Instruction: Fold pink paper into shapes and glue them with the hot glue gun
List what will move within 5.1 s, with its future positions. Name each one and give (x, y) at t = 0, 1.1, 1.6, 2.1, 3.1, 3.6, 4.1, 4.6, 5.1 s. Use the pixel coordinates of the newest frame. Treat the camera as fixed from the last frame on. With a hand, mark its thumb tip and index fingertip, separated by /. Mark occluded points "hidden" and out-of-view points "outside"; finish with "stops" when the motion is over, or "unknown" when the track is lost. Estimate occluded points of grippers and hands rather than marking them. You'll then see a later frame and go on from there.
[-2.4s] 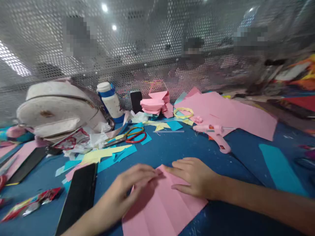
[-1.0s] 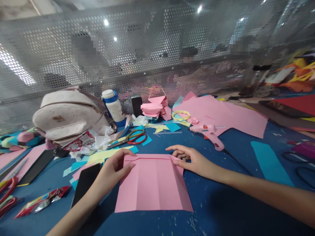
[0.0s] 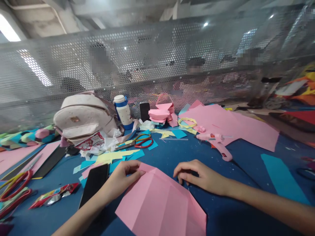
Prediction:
creased pink paper sheet: (161, 205) (154, 194) (148, 190) (145, 189) (145, 189) (148, 187) (148, 187) (145, 190) (145, 190)
left hand: (146, 170)/(147, 175) outside/(198, 224) (172, 233)/(180, 215) (171, 219)/(177, 214) (166, 218)/(175, 211) (167, 214)/(174, 208) unknown
right hand: (179, 174)/(174, 178) (182, 195)/(184, 204) (180, 192)/(177, 193) (167, 191)/(172, 186) (174, 192)/(170, 185) (180, 185)/(178, 184) (180, 195)/(177, 189) (165, 189)/(169, 184) (165, 185)/(162, 178)

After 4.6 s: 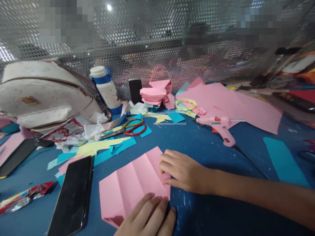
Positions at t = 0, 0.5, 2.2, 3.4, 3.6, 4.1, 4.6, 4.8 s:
creased pink paper sheet: (136, 186) (136, 187) (137, 186) (138, 184) (141, 194) (164, 191) (164, 188) (163, 187)
right hand: (161, 184)/(166, 176) (161, 178)/(157, 170) (174, 190)/(165, 191) (173, 171)/(168, 170) (175, 174)/(173, 170) outside/(167, 231) outside/(159, 231) outside

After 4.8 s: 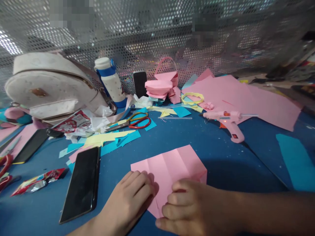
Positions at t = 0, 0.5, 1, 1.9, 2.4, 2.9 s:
right hand: outside/(158, 225) outside/(159, 222) outside/(158, 225) outside/(158, 223) (171, 221)/(159, 214) (165, 197)/(153, 189)

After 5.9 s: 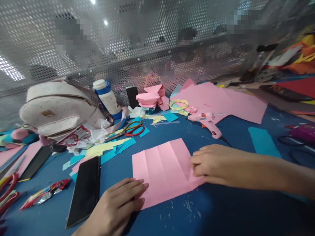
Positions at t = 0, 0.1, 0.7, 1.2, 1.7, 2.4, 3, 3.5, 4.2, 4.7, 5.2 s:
left hand: (131, 204)/(147, 200) (131, 200)/(145, 199) (147, 193)/(137, 159) (145, 191)/(140, 160) (145, 192)/(142, 163) (148, 208)/(150, 188) (144, 194)/(151, 190) (155, 212)/(157, 192) outside/(190, 182) (191, 233)/(188, 183) (184, 227)/(186, 184)

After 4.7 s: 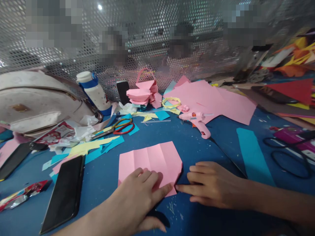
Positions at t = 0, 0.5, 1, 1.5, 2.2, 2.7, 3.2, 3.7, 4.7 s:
creased pink paper sheet: (151, 168) (149, 168) (149, 168) (151, 174) (152, 178) (152, 180) (151, 181) (150, 182) (158, 176)
left hand: outside/(172, 185) (164, 230)/(170, 186) (164, 229)/(172, 187) (159, 204)/(170, 191) (119, 226)/(126, 214) (126, 209)/(121, 169) (131, 205)/(125, 153) (133, 201)/(132, 158) (120, 183)/(112, 148)
right hand: (192, 198)/(178, 189) (188, 186)/(174, 181) (192, 166)/(183, 165) (190, 190)/(182, 192) (195, 195)/(192, 193) (187, 196)/(172, 165) (176, 180)/(163, 144) (169, 175)/(157, 147) (177, 150)/(178, 141)

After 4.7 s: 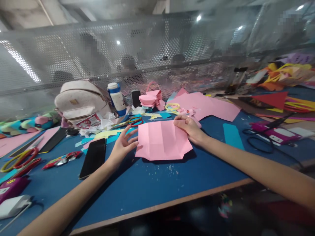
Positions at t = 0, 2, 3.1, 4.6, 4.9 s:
creased pink paper sheet: (162, 140) (165, 143) (154, 144) (151, 152) (150, 153)
right hand: (173, 122)/(175, 121) (175, 132)/(169, 130) (169, 136)/(164, 134) (166, 167)/(151, 150) (167, 168)/(151, 152)

